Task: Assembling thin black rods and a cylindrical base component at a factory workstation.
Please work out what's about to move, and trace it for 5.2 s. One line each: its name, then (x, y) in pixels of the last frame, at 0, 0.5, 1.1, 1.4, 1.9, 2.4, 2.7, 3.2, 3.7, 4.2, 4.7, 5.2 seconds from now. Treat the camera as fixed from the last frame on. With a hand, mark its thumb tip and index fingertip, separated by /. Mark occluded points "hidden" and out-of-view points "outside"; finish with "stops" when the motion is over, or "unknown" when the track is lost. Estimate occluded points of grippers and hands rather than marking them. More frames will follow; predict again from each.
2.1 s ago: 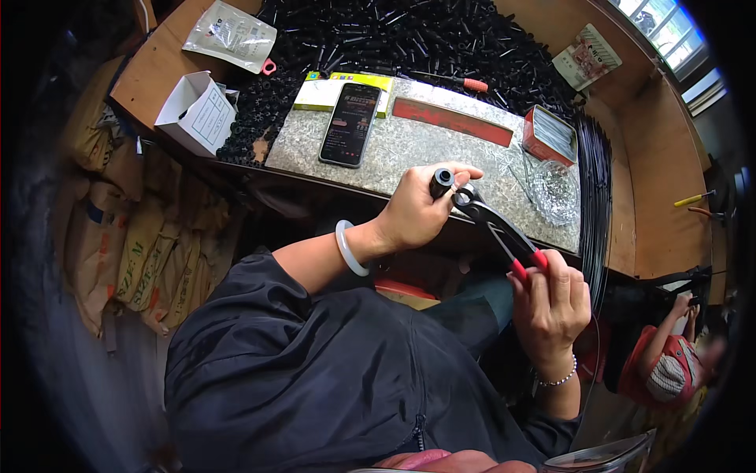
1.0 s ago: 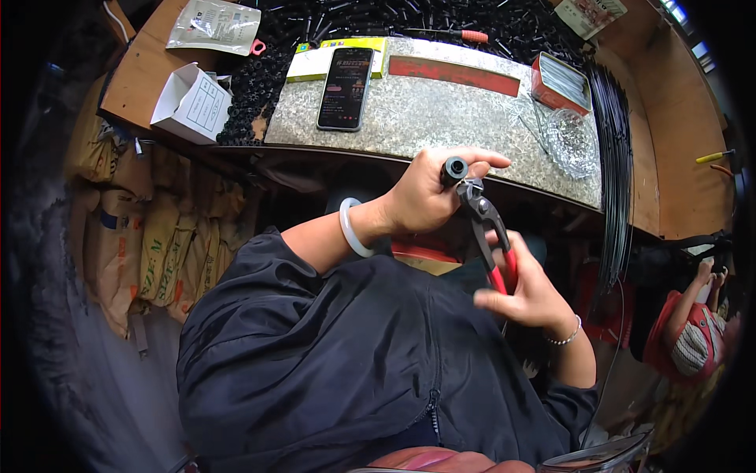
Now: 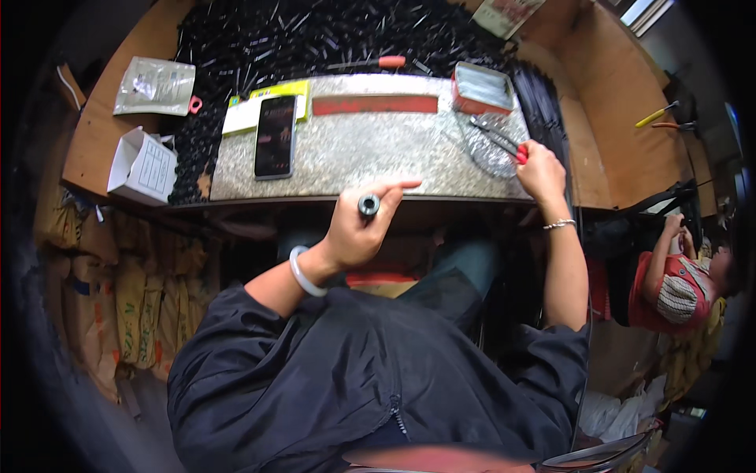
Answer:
red-handled pincers: (501, 141) (495, 132) (487, 192) (407, 287) (398, 300) (436, 155) (429, 231) (431, 227) (432, 213) (444, 161) stops
black rod assembly with cylindrical hub: (369, 206) (377, 215) (387, 209) (391, 216) (391, 220) (352, 189) (358, 185) (364, 188) (364, 174) (389, 173) (315, 163) hidden
left hand: (397, 192)/(413, 182) (408, 201)/(424, 192) (412, 199)/(426, 186) (426, 219)/(432, 190) (429, 231)/(430, 194) (386, 179)/(405, 163) (388, 174)/(410, 156) (387, 174)/(409, 164) (394, 168)/(412, 164) (404, 204)/(404, 175) (332, 174)/(299, 134) (218, 327)/(200, 323)
right hand: (516, 157)/(523, 152) (510, 150)/(520, 149) (465, 173)/(473, 177) (399, 235)/(409, 216) (390, 239)/(405, 221) (430, 213)/(416, 180) (438, 267)/(424, 238) (443, 268)/(447, 264) (444, 252)/(460, 243) (454, 179)/(462, 157) (413, 415)/(401, 406) (416, 237)/(412, 212)

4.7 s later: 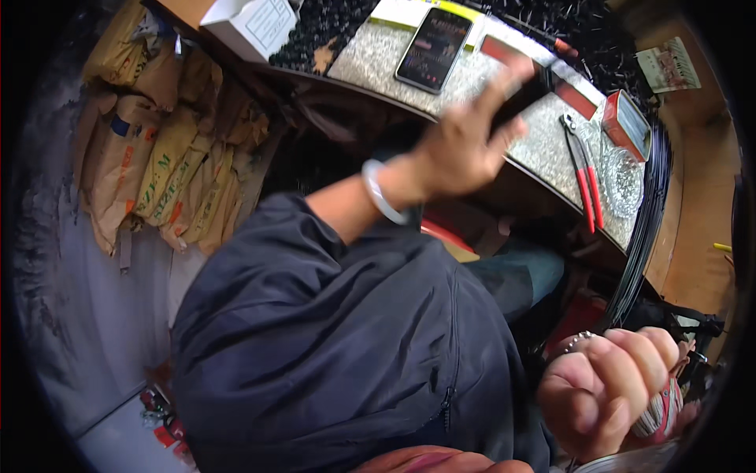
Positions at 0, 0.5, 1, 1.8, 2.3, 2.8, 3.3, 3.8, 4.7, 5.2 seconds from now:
bundle of thin black ribs: hidden hidden hidden (640, 241) (688, 218) hidden (624, 80) (628, 85) (555, 83) (615, 134)
left hand: (523, 124)/(521, 67) (259, 212)/(241, 200) (303, 224)/(282, 205) (350, 185)/(350, 171) (356, 176)/(357, 163) (543, 212)/(582, 153) (632, 76)/(611, 10) (597, 171)/(597, 55) (572, 61)/(585, 50) (635, 146)/(643, 137)
right hand: (576, 417)/(625, 408) (562, 230)/(573, 207) (564, 225)/(568, 213) (637, 238)/(633, 251) (667, 257)/(665, 264) (706, 238)/(706, 218) (609, 275)/(610, 214) (611, 272)/(615, 226) (697, 261)/(695, 250) (632, 261)/(629, 225)

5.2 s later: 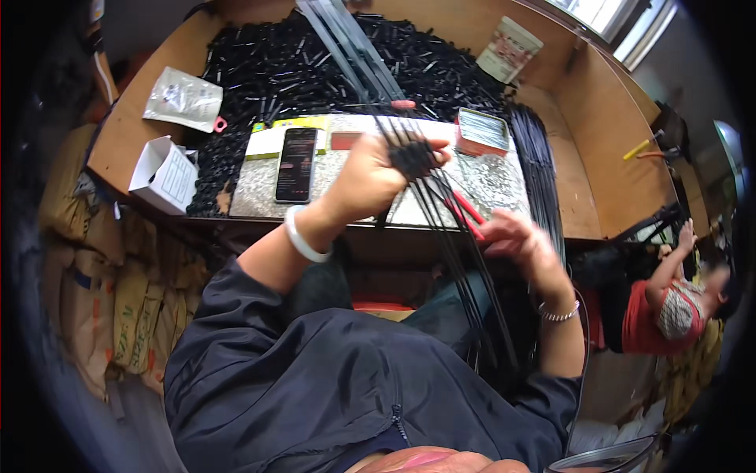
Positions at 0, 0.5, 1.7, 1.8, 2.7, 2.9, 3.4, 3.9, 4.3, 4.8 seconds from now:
bundle of thin black ribs: (413, 163) (450, 177) (398, 212) (397, 213) (394, 215) stops
short silver wire: hidden hidden hidden hidden hidden hidden (484, 134) (414, 135) (397, 135) (398, 135)
left hand: (433, 160)/(443, 146) (401, 170)/(412, 164) (395, 235)/(424, 229) stops
right hand: (510, 238)/(497, 212) (465, 280)/(454, 286) (412, 173)/(413, 174) (406, 168)/(405, 175) (451, 127)/(456, 123) (475, 133)/(479, 129) (477, 133)/(480, 131) (425, 130)/(428, 129) (410, 134)/(410, 132) (410, 134)/(412, 133)

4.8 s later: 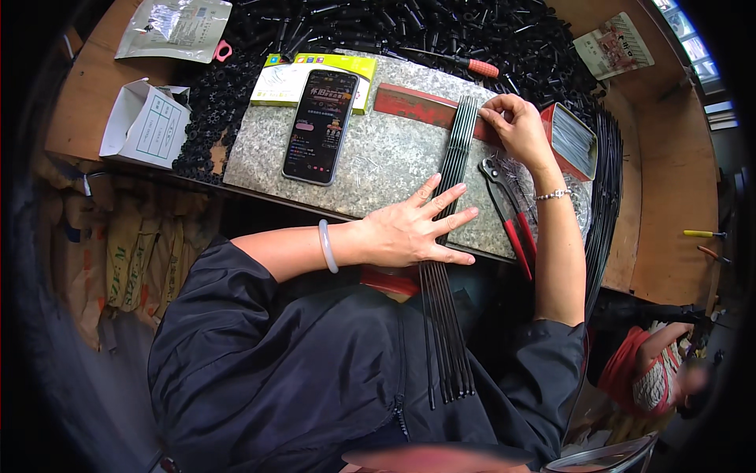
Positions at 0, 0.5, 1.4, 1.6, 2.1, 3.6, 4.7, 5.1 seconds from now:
short silver wire: hidden hidden hidden hidden (561, 136) (473, 107) (459, 103) (457, 103)
right hand: (486, 112)/(488, 110) (482, 110)/(479, 102) (481, 103)/(477, 97) (478, 98)/(472, 91) (567, 140)/(571, 137) (488, 105)/(491, 109) (478, 102)/(476, 102) (479, 97)/(475, 95)

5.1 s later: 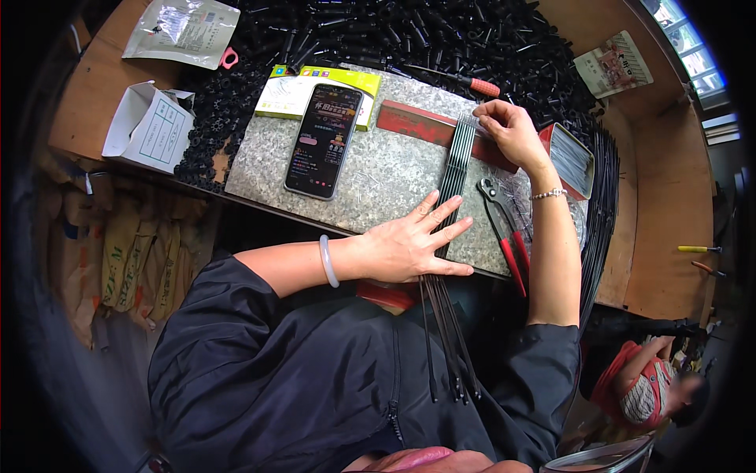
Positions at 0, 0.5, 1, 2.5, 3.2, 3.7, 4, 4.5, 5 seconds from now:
bundle of thin black ribs: (441, 242) (438, 239) (452, 256) (457, 275) (455, 263) (453, 254) (452, 244) (451, 245) (468, 356)
short silver wire: hidden (561, 156) (599, 163) (505, 366) (487, 360) (475, 366) (468, 311) (513, 314) hidden
left hand: (432, 264)/(477, 270) (422, 275)/(476, 272) (459, 353)/(513, 316) (471, 350)/(490, 337) (460, 354)/(484, 331) (459, 345)/(477, 324) (456, 342)/(488, 306) (432, 245)/(470, 197) (422, 321)/(413, 313)
right hand: (480, 116)/(476, 114) (561, 150)/(567, 147) (610, 169)/(607, 170) (515, 370)/(528, 378) (503, 364)/(510, 371) (486, 376)/(503, 371) (466, 399)/(518, 360) (448, 284)/(456, 291) (531, 417)/(526, 386)

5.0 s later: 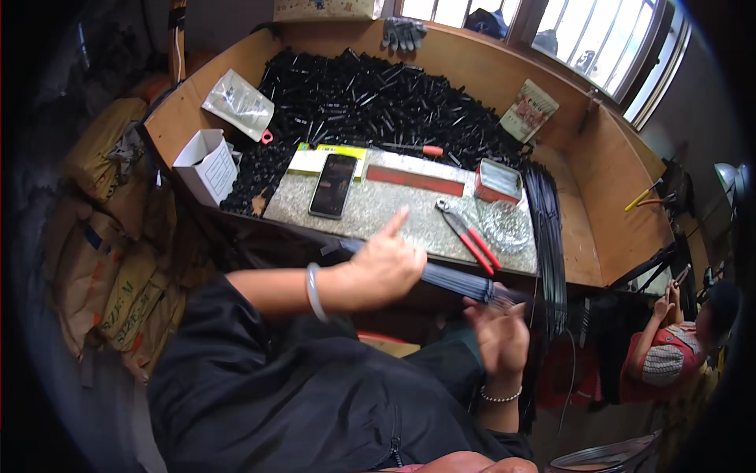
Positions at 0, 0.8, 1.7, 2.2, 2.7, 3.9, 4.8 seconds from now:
bundle of thin black ribs: (446, 279) (429, 283) (409, 331) (424, 312) (426, 312) (400, 336) (399, 335)
short silver wire: hidden hidden (437, 258) (449, 249) (456, 251) (426, 268) (423, 264)
short silver wire: hidden hidden (432, 257) (454, 263) (455, 263) (429, 271) (428, 269)
long black plastic sleeve: hidden hidden hidden hidden hidden (377, 233) (390, 246)
small black plastic hub: hidden hidden hidden hidden hidden (394, 243) (415, 255)
left hand: (408, 267)/(400, 265) (457, 264)/(466, 182) (406, 155)/(404, 143) (392, 125)/(392, 117) (431, 145)/(426, 141) (398, 241)/(405, 246) (416, 254)/(423, 259)
right hand: (526, 319)/(506, 296) (392, 306)/(389, 303) (429, 278)/(412, 287) (436, 273)/(418, 282) (439, 274)/(421, 282) (420, 289)/(412, 294) (417, 286)/(404, 291)

